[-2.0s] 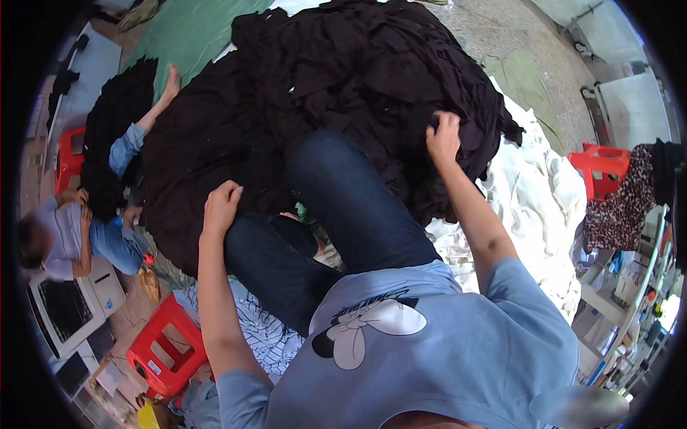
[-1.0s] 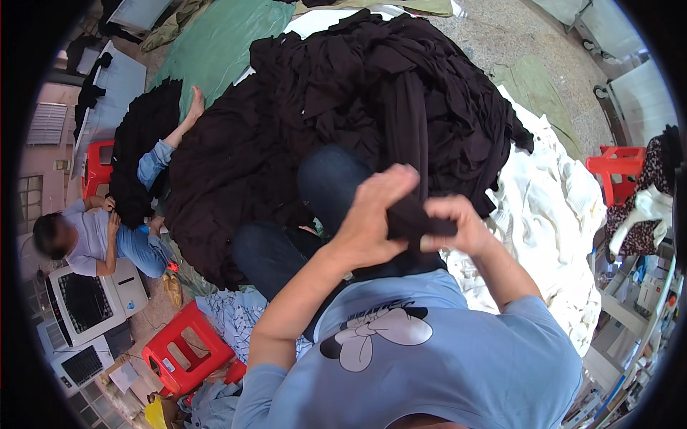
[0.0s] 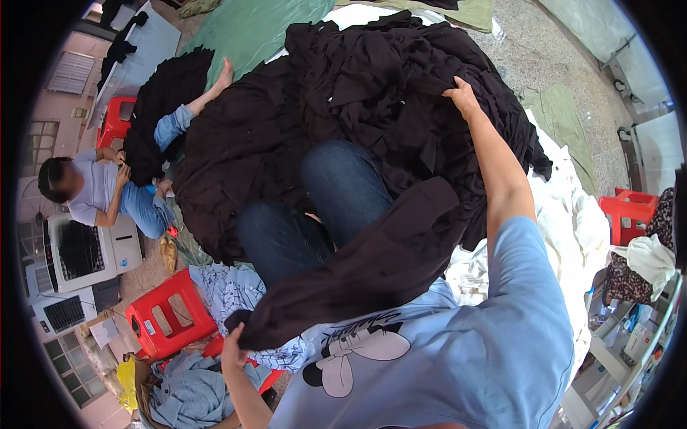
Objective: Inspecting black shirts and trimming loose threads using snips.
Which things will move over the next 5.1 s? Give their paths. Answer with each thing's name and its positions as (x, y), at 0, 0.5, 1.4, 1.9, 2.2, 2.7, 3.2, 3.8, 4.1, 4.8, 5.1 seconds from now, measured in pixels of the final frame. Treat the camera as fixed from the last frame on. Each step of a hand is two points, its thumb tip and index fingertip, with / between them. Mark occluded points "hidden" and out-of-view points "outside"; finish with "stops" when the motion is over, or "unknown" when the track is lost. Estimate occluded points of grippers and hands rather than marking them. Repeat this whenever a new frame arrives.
black button shirt: (365, 263) (368, 189) (267, 282) (243, 292) (223, 284) (230, 303) (310, 225) (304, 228) (345, 237) (327, 243) (322, 245)
small black thread snips: hidden hidden hidden hidden (388, 24) (414, 148) (422, 219) (411, 191) (419, 148) (412, 189) (414, 191)
left hand: (240, 325)/(245, 322) (329, 274)/(325, 213) (154, 360)/(101, 294) (102, 327)/(95, 301) (54, 306)/(45, 271) (74, 278)/(66, 246) (347, 285)/(355, 249) (347, 250)/(347, 232) (303, 220)/(308, 203) (294, 210)/(293, 205) (285, 211)/(283, 206)
right hand: (442, 94)/(447, 80) (286, 320)/(251, 238) (452, 30)/(413, 24) (359, 179)/(334, 145) (358, 53)/(346, 39) (513, 56)/(479, 14) (431, 232)/(398, 219) (397, 195)/(397, 192) (410, 160)/(409, 152) (392, 200)/(398, 198) (392, 202)/(397, 197)

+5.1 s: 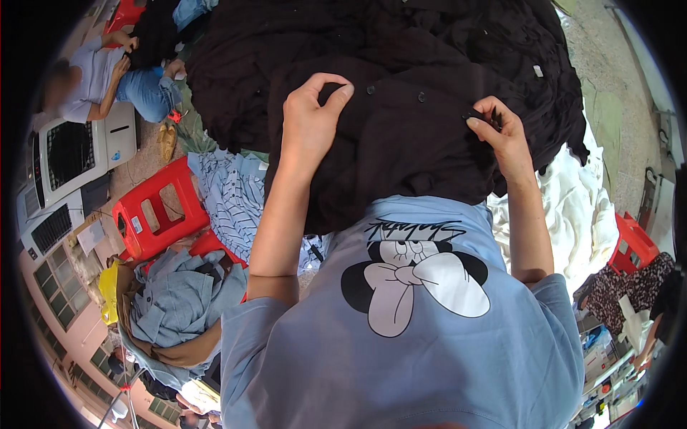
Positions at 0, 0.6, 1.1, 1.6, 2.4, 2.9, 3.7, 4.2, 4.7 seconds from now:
black button shirt: (381, 139) (359, 115) (358, 114) (368, 109) (372, 111) (372, 110) (373, 113) (371, 113) (367, 114)
small black thread snips: (494, 118) (460, 149) (459, 132) (460, 125) (469, 127) (466, 134) stops
left hand: (349, 89)/(347, 83) (429, 122)/(437, 133) (428, 124)/(440, 132) (439, 120)/(452, 129) (438, 121)/(451, 129) (438, 121)/(448, 131) (439, 121)/(446, 128) (434, 120)/(446, 128) (431, 117)/(442, 125)
right hand: (468, 119)/(474, 117) (462, 151)/(459, 134) (455, 139)/(464, 125) (456, 132)/(468, 122) (461, 130)/(472, 116) (460, 130)/(462, 119) (460, 128)/(466, 122) (450, 130)/(458, 111) (452, 129)/(456, 116)

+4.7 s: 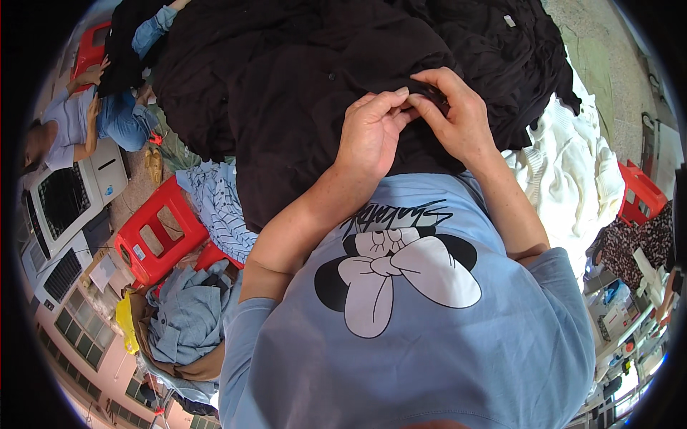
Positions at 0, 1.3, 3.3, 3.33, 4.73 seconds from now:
small black thread snips: (434, 94) (432, 104) (436, 103) (433, 105) (415, 114)
left hand: (394, 87)/(408, 94) (384, 99)/(402, 107) (386, 95)/(398, 104) (386, 95)/(398, 104) (378, 106)/(393, 113)
right hand: (421, 96)/(422, 81) (425, 110)/(431, 100) (420, 105)/(424, 89) (420, 106)/(422, 90) (417, 120)/(419, 104)

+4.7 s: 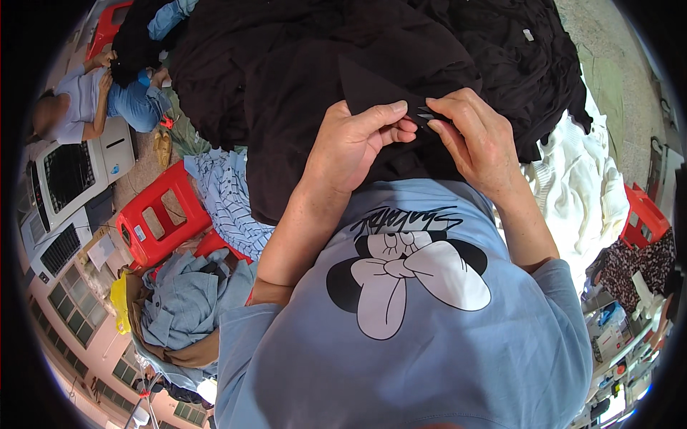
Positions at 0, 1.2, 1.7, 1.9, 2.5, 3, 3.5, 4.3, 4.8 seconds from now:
black button shirt: (333, 91) (341, 88) (343, 88) (343, 88) (344, 86) (359, 82) (358, 88) (359, 84) (369, 80)
small black thread snips: (430, 116) (439, 98) (433, 98) (433, 99) (438, 98) (471, 123) (456, 150) (457, 149) (456, 115)
left hand: (396, 104)/(409, 112) (409, 98)/(420, 99) (410, 98)/(421, 99) (410, 98)/(421, 99) (408, 98)/(420, 100) (390, 103)/(391, 106) (413, 100)/(429, 120) (432, 109)/(419, 92) (426, 103)/(419, 86)
right hand: (432, 122)/(435, 106) (440, 107)/(447, 92) (439, 108)/(442, 93) (440, 109)/(442, 95) (446, 103)/(448, 88) (454, 123)/(458, 107) (449, 130)/(455, 120) (456, 136)/(457, 125) (451, 122)/(460, 107)

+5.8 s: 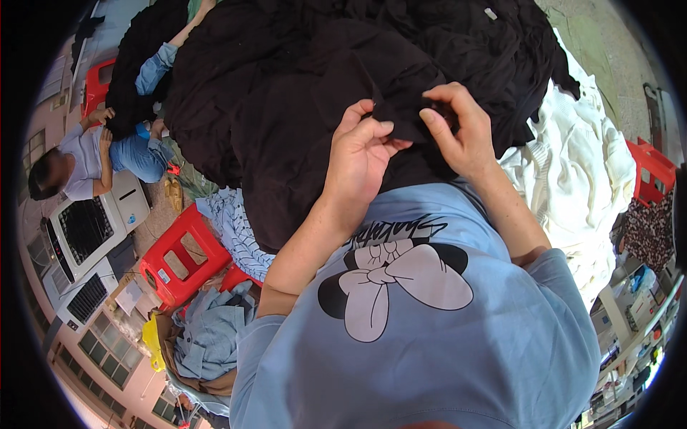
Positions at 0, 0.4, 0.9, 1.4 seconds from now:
black button shirt: (327, 113) (344, 104) (298, 136) (304, 133)
small black thread snips: (442, 109) (437, 118) (431, 128) hidden
left hand: (383, 123)/(379, 101) (362, 144)/(373, 111) (385, 105)/(399, 136) (409, 93)/(423, 118)
right hand: (422, 111)/(430, 96) (435, 56)/(434, 55) (420, 124)/(411, 114) (422, 120)/(415, 119)

